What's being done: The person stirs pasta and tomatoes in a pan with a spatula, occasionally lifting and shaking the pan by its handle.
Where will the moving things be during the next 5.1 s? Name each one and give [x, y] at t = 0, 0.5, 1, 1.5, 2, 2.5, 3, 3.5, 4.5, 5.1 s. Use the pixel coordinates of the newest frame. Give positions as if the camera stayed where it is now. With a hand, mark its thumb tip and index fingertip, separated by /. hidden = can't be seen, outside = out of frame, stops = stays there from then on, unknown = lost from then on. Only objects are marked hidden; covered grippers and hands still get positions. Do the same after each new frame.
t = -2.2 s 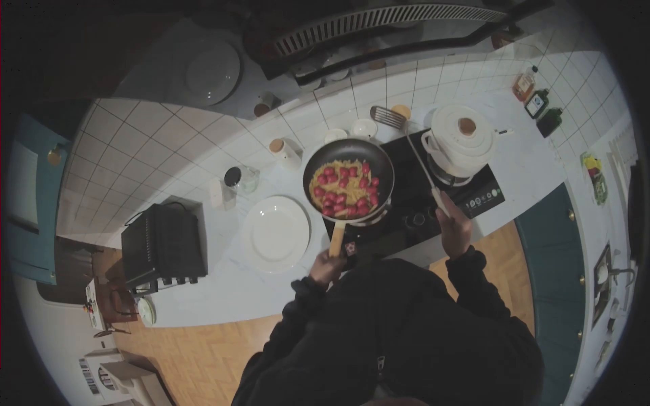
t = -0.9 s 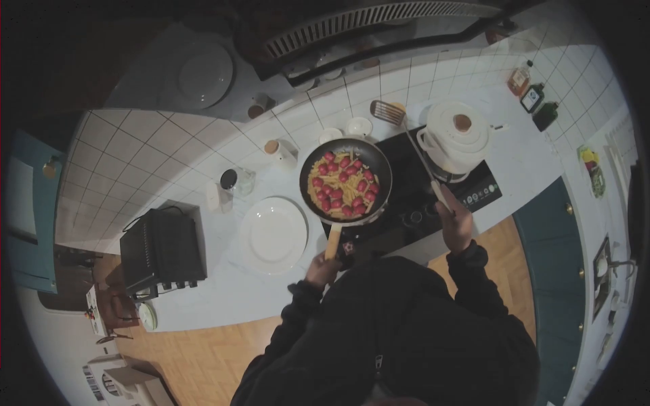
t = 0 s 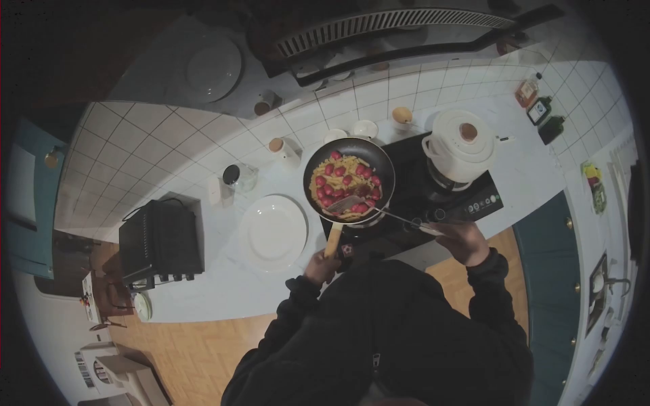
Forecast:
slotted metal spatula: [391, 216] [398, 201] [418, 161] [420, 162] [410, 190] [393, 192] [380, 199] [388, 190] [433, 212] [400, 192]
left hand: [336, 265]/[333, 264] [342, 267]/[337, 265] [334, 268]/[335, 267] [341, 267]/[341, 264] [350, 250]/[350, 253] [344, 245]/[345, 254] [341, 244]/[346, 251] [345, 244]/[347, 254] [346, 240]/[343, 256] [341, 239]/[346, 251]
right hand: [438, 238]/[431, 223] [446, 229]/[438, 213] [456, 213]/[455, 197] [451, 212]/[451, 196] [446, 226]/[444, 213] [427, 221]/[425, 209] [407, 229]/[404, 216] [414, 221]/[411, 208] [468, 229]/[452, 223] [436, 214]/[423, 202]

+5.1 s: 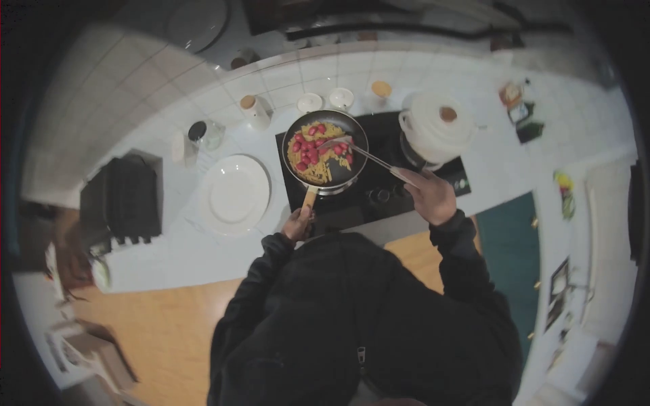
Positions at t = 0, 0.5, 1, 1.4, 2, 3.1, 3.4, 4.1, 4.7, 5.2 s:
slotted metal spatula: [374, 159] [362, 143] [351, 144] [368, 148] [345, 170] [352, 152] [354, 148] [360, 146] [361, 139] [342, 155]
right hand: [409, 186]/[397, 172] [395, 147]/[406, 130] [364, 114]/[374, 110] [396, 128]/[401, 132] [370, 190]/[368, 194] [382, 183]/[381, 175] [386, 180]/[386, 171] [390, 174]/[397, 166] [394, 174]/[394, 160] [368, 181]/[360, 164]

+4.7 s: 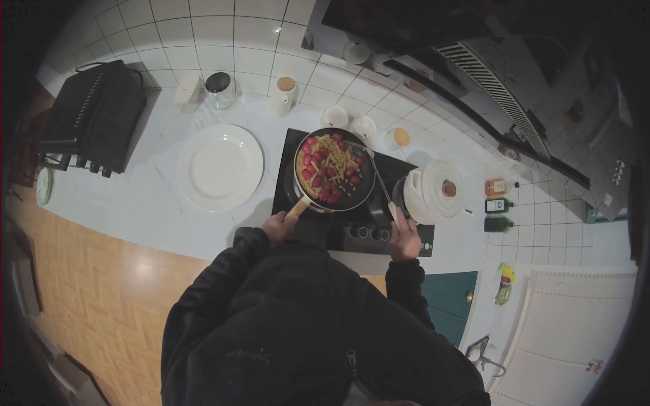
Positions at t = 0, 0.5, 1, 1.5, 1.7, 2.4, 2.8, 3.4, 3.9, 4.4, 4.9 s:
black frying pan with wooden handle, with pasta and tomatoes: [334, 170] [334, 169] [334, 169] [334, 169] [333, 170] [334, 170] [335, 178] [331, 177] [329, 175] [344, 172] [350, 176]
slotted metal spatula: [379, 180] [357, 186] [368, 184] [345, 185] [351, 187] [371, 201] [420, 190] [445, 197] [445, 200] [456, 204] [447, 209]
left hand: [297, 214]/[291, 225] [297, 214]/[291, 225] [297, 215]/[292, 225] [295, 214]/[290, 226] [296, 213]/[290, 226] [298, 213]/[291, 226] [301, 244]/[293, 247] [301, 251]/[292, 252] [293, 247]/[290, 241] [304, 230]/[302, 237] [307, 229]/[304, 240]
right hand: [395, 224]/[398, 211] [368, 219]/[371, 202] [386, 219]/[389, 209] [364, 217]/[366, 202] [378, 220]/[378, 207] [403, 236]/[407, 226] [441, 248]/[443, 234] [454, 255]/[454, 244] [451, 253]/[451, 243] [454, 256]/[455, 246] [447, 258]/[450, 248]

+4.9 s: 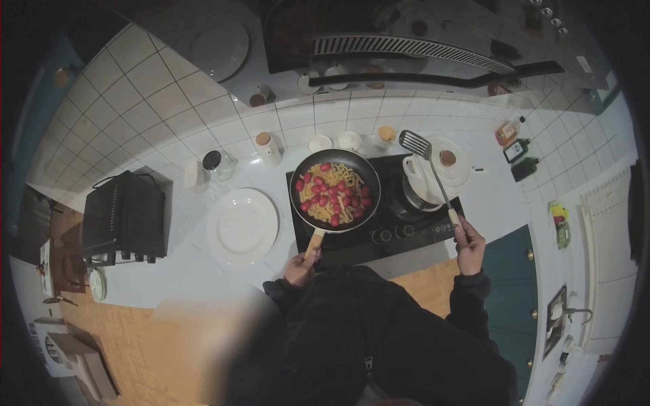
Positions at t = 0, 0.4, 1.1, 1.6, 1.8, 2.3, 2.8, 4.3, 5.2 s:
black frying pan with wooden handle, with pasta and tomatoes: [335, 191] [337, 197] [335, 191] [335, 188] [334, 195] [331, 207] [335, 192] [330, 193] [324, 194]
slotted metal spatula: [437, 178] [436, 180] [444, 182] [429, 178] [435, 183] [425, 182] [436, 176] [374, 212] [351, 217]
left hand: [315, 249]/[319, 260] [317, 252]/[317, 268] [316, 254]/[319, 265] [315, 251]/[318, 262] [311, 260]/[308, 271] [308, 264]/[311, 277] [316, 252]/[318, 264] [317, 246]/[322, 257] [316, 245]/[324, 258]
right hand: [458, 225]/[460, 214] [456, 224]/[455, 214] [461, 227]/[463, 217] [450, 224]/[450, 215] [451, 225]/[453, 215] [447, 223]/[448, 213] [452, 220]/[454, 210] [414, 200]/[409, 202] [378, 225]/[379, 224]

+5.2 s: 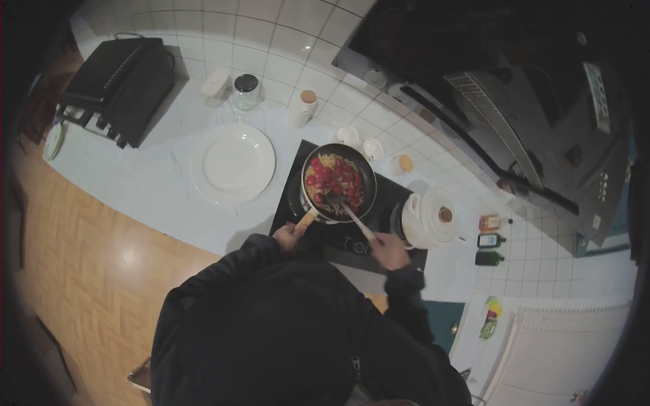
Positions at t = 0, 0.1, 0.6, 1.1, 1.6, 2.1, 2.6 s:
slotted metal spatula: [351, 216] [344, 207] [355, 205] [382, 228] [376, 241] [380, 224] [375, 205]
right hand: [373, 238]/[372, 236] [359, 238]/[356, 238] [360, 247]/[357, 241] [388, 266]/[388, 251] [387, 279]/[387, 262] [381, 259]/[386, 243] [376, 240]/[383, 228]

